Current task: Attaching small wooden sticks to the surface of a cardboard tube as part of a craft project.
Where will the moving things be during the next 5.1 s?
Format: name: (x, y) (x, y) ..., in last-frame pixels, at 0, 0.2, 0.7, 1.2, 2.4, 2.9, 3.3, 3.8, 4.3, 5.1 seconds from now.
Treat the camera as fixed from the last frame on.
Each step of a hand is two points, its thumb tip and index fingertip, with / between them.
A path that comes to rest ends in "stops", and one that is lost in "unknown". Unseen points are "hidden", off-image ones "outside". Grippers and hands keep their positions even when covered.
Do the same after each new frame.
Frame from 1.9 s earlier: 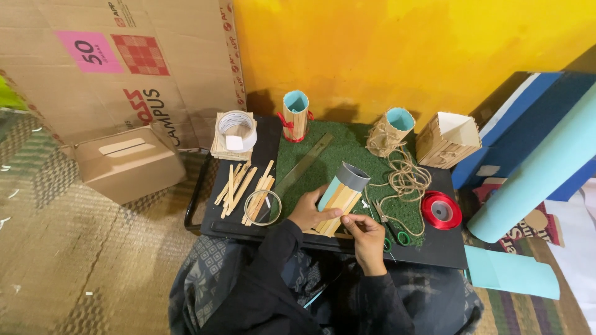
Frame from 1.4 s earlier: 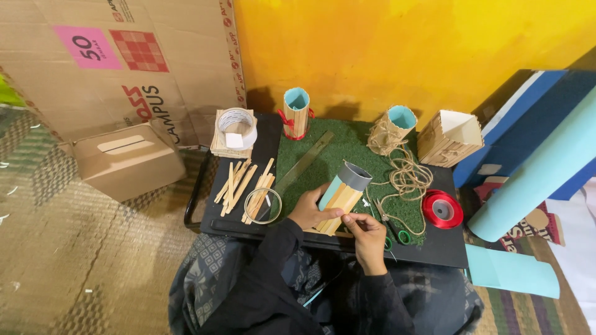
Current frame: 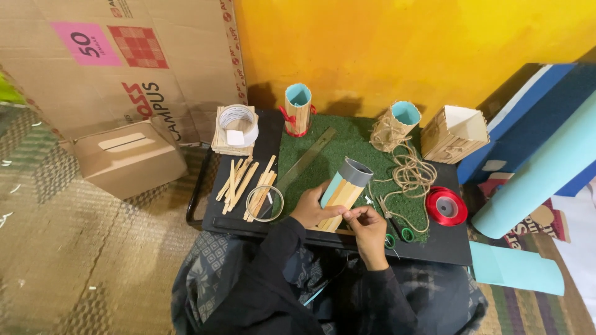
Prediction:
blue tube with gray rim, partly covered in wooden sticks: (344, 194) (341, 193) (329, 184) (333, 187) (333, 184) (334, 185) (333, 185) (336, 190) (338, 192) (327, 196)
left hand: (346, 214)/(340, 183) (345, 211)/(339, 183) (325, 187)/(327, 170) (330, 189)/(330, 170) (329, 187)/(328, 170) (334, 191)/(329, 172) (334, 191)/(330, 173) (339, 202)/(335, 177) (342, 201)/(339, 182) (330, 193)/(327, 181)
right hand: (342, 211)/(350, 213) (344, 209)/(351, 212) (334, 218)/(346, 199) (334, 219)/(343, 198) (330, 222)/(348, 193) (337, 221)/(348, 197) (335, 222)/(347, 197) (330, 224)/(350, 196) (328, 223)/(350, 197) (325, 226)/(344, 197)

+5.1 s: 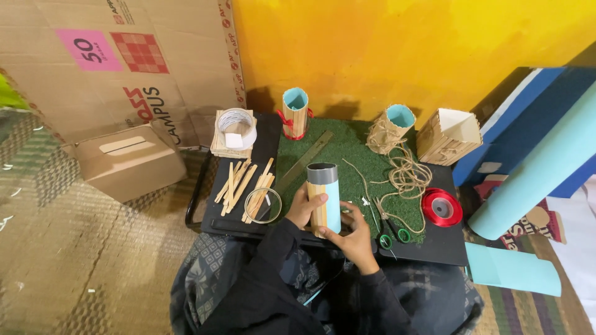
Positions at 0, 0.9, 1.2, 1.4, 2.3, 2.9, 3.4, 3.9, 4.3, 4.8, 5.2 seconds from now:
blue tube with gray rim, partly covered in wooden sticks: (324, 200) (321, 200) (326, 198) (326, 199) (329, 196) (323, 197) (322, 197) (319, 199) (324, 194) (315, 185) (323, 186)
left hand: (327, 197)/(325, 185) (320, 191)/(319, 173) (332, 201)/(324, 175) (333, 200)/(323, 175) (337, 213)/(321, 171) (325, 190)/(317, 170) (326, 189)/(318, 168) (318, 182)/(316, 169) (319, 186)/(319, 171) (324, 195)/(304, 163) (333, 204)/(316, 171)
right hand: (322, 229)/(341, 201) (323, 227)/(336, 204) (330, 223)/(340, 204) (328, 227)/(340, 203) (330, 228)/(343, 202) (325, 232)/(338, 203) (322, 235)/(336, 204) (319, 238)/(334, 205) (330, 230)/(341, 202) (330, 227)/(345, 195) (325, 232)/(331, 217)

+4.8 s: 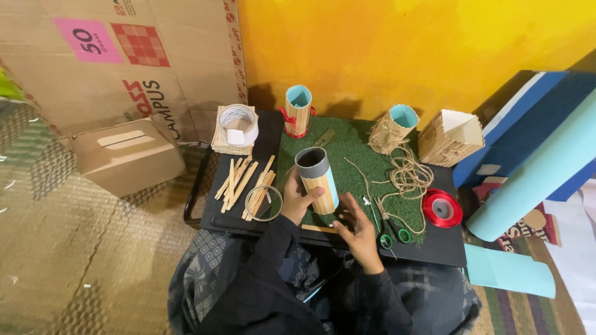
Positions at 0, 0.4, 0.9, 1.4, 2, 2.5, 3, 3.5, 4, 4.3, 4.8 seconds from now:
blue tube with gray rim, partly covered in wooden sticks: (318, 181) (325, 183) (330, 187) stops
flat wooden craft stick: (322, 229) (324, 228) (323, 230) (350, 214) (362, 212) (344, 211) (333, 218) (328, 220) (324, 225) stops
left hand: (327, 192)/(307, 159) (334, 201)/(318, 167) (336, 206)/(324, 172) (338, 207)/(326, 172) (304, 189)/(304, 199) (319, 194)/(310, 216) (332, 208)/(318, 222) (333, 223)/(333, 223) stops
right hand: (332, 223)/(347, 192) (326, 228)/(332, 214) (319, 230)/(318, 228) (349, 216)/(348, 203) (367, 212)/(393, 195) (370, 210)/(372, 200) (347, 214)/(347, 202) (341, 216)/(342, 203) (343, 216)/(343, 205) (341, 217)/(343, 206) (337, 220)/(340, 212)

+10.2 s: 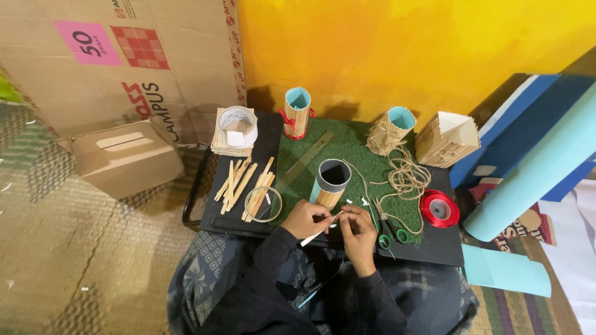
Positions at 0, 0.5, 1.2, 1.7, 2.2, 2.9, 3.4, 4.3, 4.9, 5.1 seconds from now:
flat wooden craft stick: (322, 229) (324, 229) (324, 229) (327, 230) (327, 229) (329, 224) (332, 226) (355, 207) (350, 202) (348, 201)
left hand: (330, 222)/(327, 228) (330, 221)/(326, 227) (332, 220)/(325, 227) (334, 222)/(326, 225) (335, 222)/(326, 226) (333, 214)/(332, 217) (337, 219)/(334, 217) (333, 227)/(335, 230) stops
right hand: (341, 217)/(339, 219) (337, 219)/(339, 218) (337, 219)/(339, 217) (338, 219)/(340, 219) (339, 220)/(342, 219) (354, 210)/(352, 212) (349, 219)/(345, 208) (346, 217)/(354, 203) (333, 223)/(339, 218) (333, 225)/(338, 219)

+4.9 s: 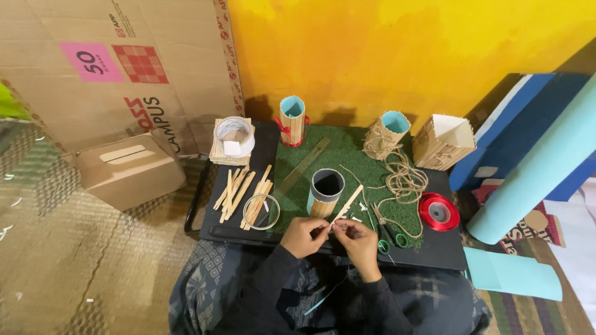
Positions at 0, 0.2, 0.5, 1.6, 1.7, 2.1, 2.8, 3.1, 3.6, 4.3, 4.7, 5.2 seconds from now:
flat wooden craft stick: (346, 207) (344, 205) (344, 206) (343, 207) (343, 207) (341, 207) (344, 206) (345, 205) (347, 207) (350, 209) (346, 208) (345, 221)
right hand: (330, 228)/(336, 222) (330, 229)/(335, 223) (330, 228)/(334, 224) (330, 230)/(333, 227) (330, 230)/(334, 227) (333, 229)/(336, 226) (332, 226)/(335, 222) (331, 227)/(335, 223) (336, 226)/(335, 226) (341, 224)/(341, 226) (352, 218)/(354, 214) (338, 227)/(340, 213)

